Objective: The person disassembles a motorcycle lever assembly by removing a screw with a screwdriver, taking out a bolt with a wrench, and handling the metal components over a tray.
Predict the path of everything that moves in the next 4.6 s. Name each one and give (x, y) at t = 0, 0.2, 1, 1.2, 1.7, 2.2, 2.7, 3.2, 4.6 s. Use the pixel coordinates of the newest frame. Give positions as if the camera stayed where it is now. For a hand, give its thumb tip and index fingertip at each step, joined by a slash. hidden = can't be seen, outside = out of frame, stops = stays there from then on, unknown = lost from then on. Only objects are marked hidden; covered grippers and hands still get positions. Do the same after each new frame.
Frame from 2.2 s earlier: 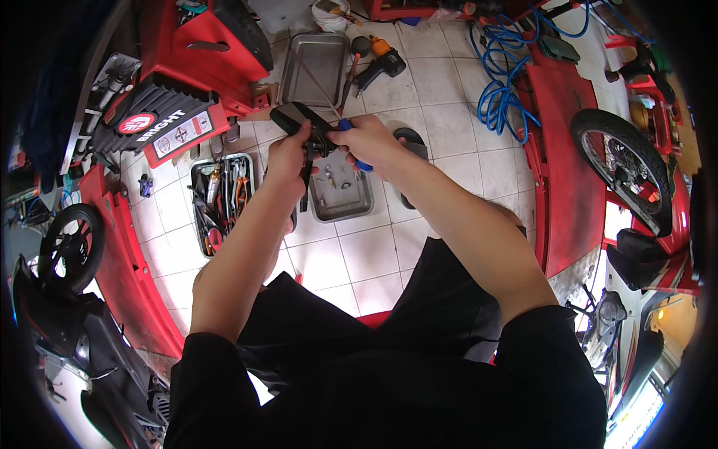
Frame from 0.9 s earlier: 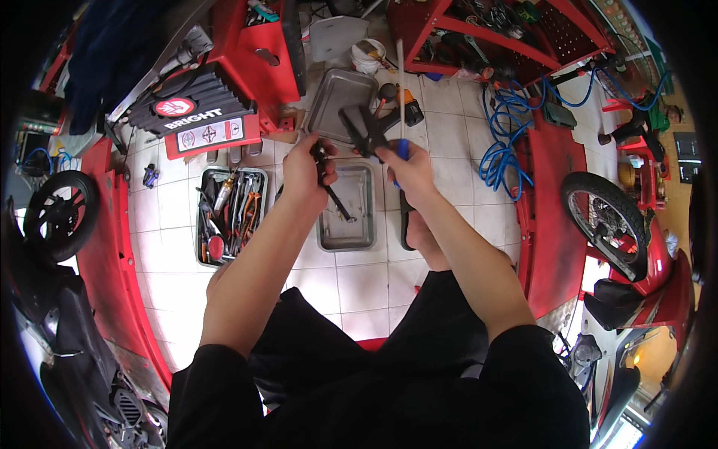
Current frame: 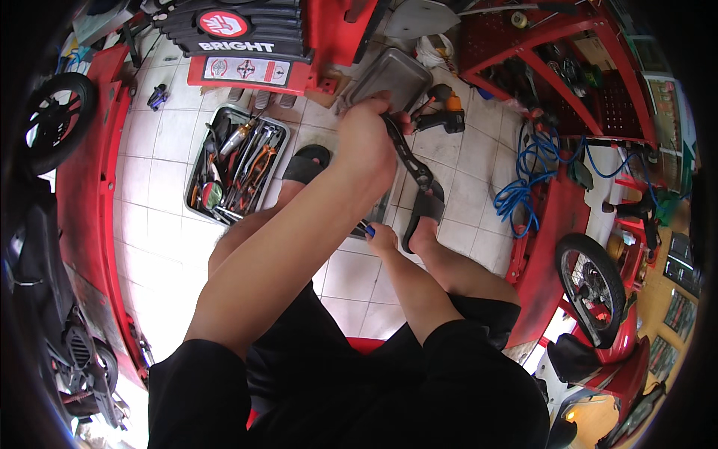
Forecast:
blue-handled screwdriver: (366, 228) (369, 212) (488, 133) (489, 134) (480, 131) (487, 131) (482, 130) (490, 132) (495, 133)
black metal lever arm: (408, 155) (407, 154) (413, 177) (422, 177) (410, 176) (421, 179) (420, 176) (425, 177) (426, 174)
small black pivot joint with bolt: hidden hidden (436, 148) (448, 147) (432, 144) (442, 145) (442, 141) (448, 143) (447, 138)
left hand: (382, 99)/(391, 95) (391, 99)/(395, 91) (438, 128)/(445, 135) (444, 139)/(450, 141) (426, 135)/(426, 134) (437, 148)/(435, 139) (434, 148)/(436, 133) (441, 150)/(442, 131) (442, 142)/(451, 130)
right hand: (366, 234)/(368, 227) (368, 221)/(371, 215) (446, 156)/(446, 151) (450, 159)/(451, 150) (442, 156)/(444, 149) (454, 150)/(453, 151) (452, 149)/(447, 155) (466, 144)/(450, 157) (459, 155)/(453, 151)

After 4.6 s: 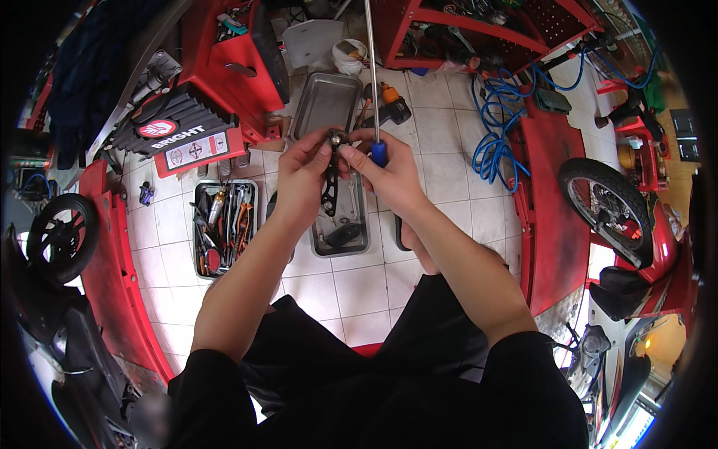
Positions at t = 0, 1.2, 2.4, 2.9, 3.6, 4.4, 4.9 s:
blue-handled screwdriver: (375, 110) (364, 190) (334, 239) stops
black metal lever arm: (331, 180) (290, 159) (267, 165) (286, 158) (302, 163) (304, 158) (275, 158)
silver wrench: hidden (327, 215) (346, 204) (343, 153) (317, 162) (319, 155) (384, 111)
small black pivot joint with bolt: (335, 139) (270, 128) (249, 127) (271, 123) (291, 121) (293, 127) (271, 135)
left hand: (330, 146)/(340, 130) (282, 124)/(282, 122) (237, 128)/(256, 124) (250, 121)/(278, 114) (257, 118)/(309, 111) (334, 138)/(309, 117) (308, 161)/(286, 133)
right hand: (347, 149)/(350, 146) (362, 195)/(369, 191) (349, 214)/(355, 213) (344, 176)/(339, 173) (329, 194)/(322, 191) (339, 183)/(334, 181) (409, 136)/(397, 139)

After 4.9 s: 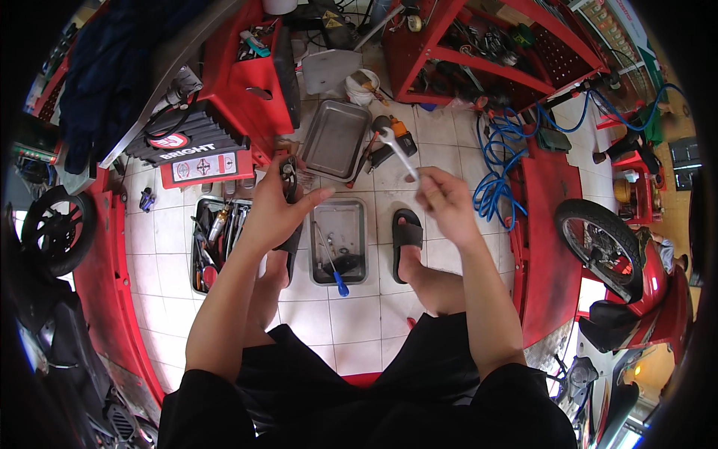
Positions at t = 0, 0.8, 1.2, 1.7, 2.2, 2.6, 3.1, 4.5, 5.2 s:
black metal lever arm: (289, 191) (310, 193) (308, 192) (317, 187) (334, 200) (324, 193) (355, 208) stops
silver wrench: (402, 156) (327, 194) (326, 195) (351, 184) (353, 199) (418, 141) (375, 192) (365, 178) (367, 179)
small black pivot joint with bolt: (287, 167) (302, 157) (300, 157) (320, 171) (321, 168) (321, 165) (353, 182) stops
left hand: (322, 198)/(303, 167) (322, 195)/(307, 146) (319, 195)/(309, 145) (316, 207)/(333, 157) (312, 217)/(331, 185) (324, 212)/(332, 155) (352, 229)/(360, 173) stops
right hand: (422, 182)/(410, 184) (344, 219)/(335, 217) (342, 220)/(334, 215) (375, 195)/(372, 190) (367, 207)/(363, 205) (439, 168)/(423, 150) (365, 198)/(373, 195) (364, 195)/(374, 190) (363, 198)/(376, 188)

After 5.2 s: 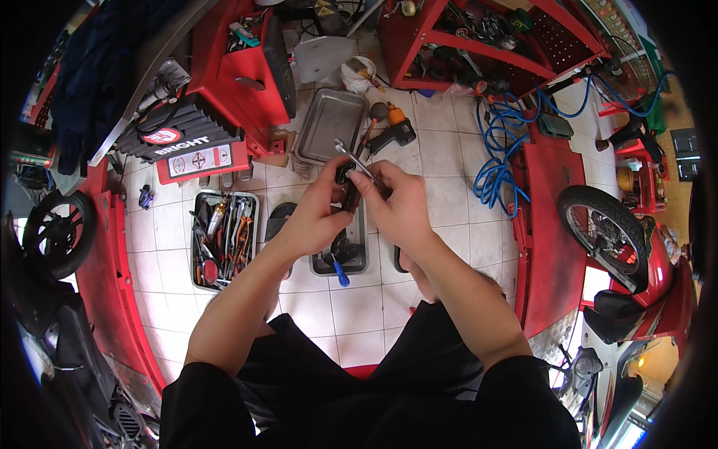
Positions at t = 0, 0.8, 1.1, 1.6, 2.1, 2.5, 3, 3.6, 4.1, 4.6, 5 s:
black metal lever arm: (349, 196) (333, 196) (341, 202) (341, 206) (346, 210) (350, 209) (384, 217) (371, 194) (401, 172) (406, 154) (401, 185)
silver wrench: (360, 165) (380, 149) (363, 166) (365, 167) (362, 165) (369, 161) (376, 158) (358, 174) (386, 135) (403, 116) (386, 130)
small black pivot joint with bolt: (343, 173) (326, 161) (336, 168) (340, 171) (336, 169) (333, 165) (349, 174) hidden hidden hidden hidden
left hand: (346, 218)/(350, 161) (338, 203)/(338, 151) (345, 209)/(341, 156) (347, 200)/(351, 159) (334, 164)/(345, 162) (322, 162)/(337, 162) (338, 171)/(360, 171) (351, 198)/(356, 182) (325, 220)/(323, 223) (334, 220)/(335, 219) (351, 160)/(365, 154)
right hand: (357, 185)/(370, 174) (374, 162)/(367, 171) (354, 181)/(358, 177) (349, 185)/(355, 181) (348, 183)/(358, 179) (355, 177)/(360, 172) (361, 175)/(358, 168) (353, 197)/(361, 189) (381, 157)/(389, 147) (397, 143)/(403, 133) (384, 151)/(387, 148)

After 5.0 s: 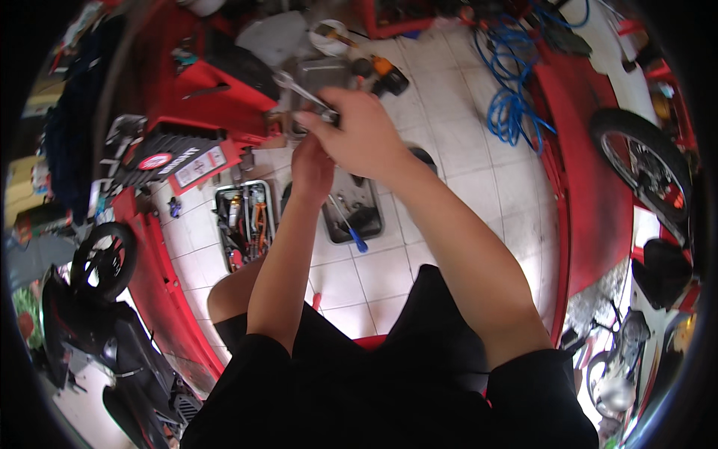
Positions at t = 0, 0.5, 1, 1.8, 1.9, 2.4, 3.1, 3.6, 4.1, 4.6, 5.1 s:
black metal lever arm: (342, 146) (337, 163) (313, 128) (321, 134) (316, 136) (306, 131) hidden hidden (306, 200) (301, 170) (296, 165)
silver wrench: (305, 94) (300, 102) (286, 106) (294, 112) (289, 116) (282, 113) hidden hidden (300, 129) (310, 131) (310, 113)
left hand: (312, 129)/(328, 119) (294, 161)/(301, 158) (332, 225)/(332, 225) (334, 219)/(334, 218) (334, 219)/(333, 218) (320, 199)/(320, 199) (278, 177)/(296, 178) (282, 176)/(292, 175) (279, 165)/(283, 164) (292, 169)/(306, 180) (280, 161)/(302, 177)
right hand: (306, 117)/(317, 111) (294, 123)/(302, 119) (293, 127)/(302, 135) (296, 136)/(298, 131) (294, 137)/(296, 133) (283, 139)/(292, 135) (269, 150)/(280, 138) (295, 145)/(313, 142) (301, 139)/(315, 144) (298, 135)/(332, 153) (311, 121)/(317, 151)

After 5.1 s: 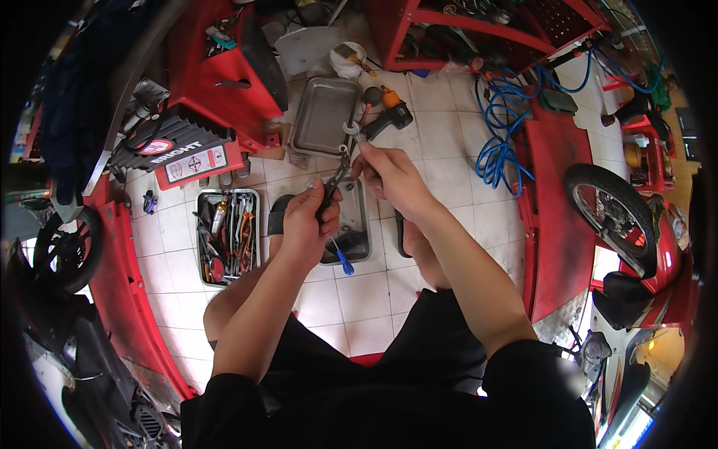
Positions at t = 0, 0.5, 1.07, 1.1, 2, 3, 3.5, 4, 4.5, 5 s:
black metal lever arm: (332, 185) (306, 171) (313, 168) (314, 168) (305, 172) (326, 176) (339, 171) (321, 163) (363, 121) (309, 176)
silver wrench: (359, 139) (332, 179) (345, 181) (346, 181) (327, 195) (329, 203) (333, 205) (337, 186) (390, 144) (339, 180)
left hand: (316, 179)/(335, 198) (295, 171)/(314, 178) (300, 177)/(307, 194) (300, 176)/(307, 193) (292, 169)/(313, 169) (297, 173)/(332, 175) (313, 185)/(338, 176) (267, 161)/(303, 150) (272, 164)/(292, 155) (322, 180)/(319, 165)
right hand: (361, 147)/(355, 175) (338, 186)/(330, 200) (353, 185)/(346, 201) (354, 184)/(346, 200) (340, 198)/(333, 215) (344, 209)/(346, 215) (346, 214)/(343, 218) (347, 196)/(347, 190) (371, 160)/(391, 161) (338, 202)/(350, 202)

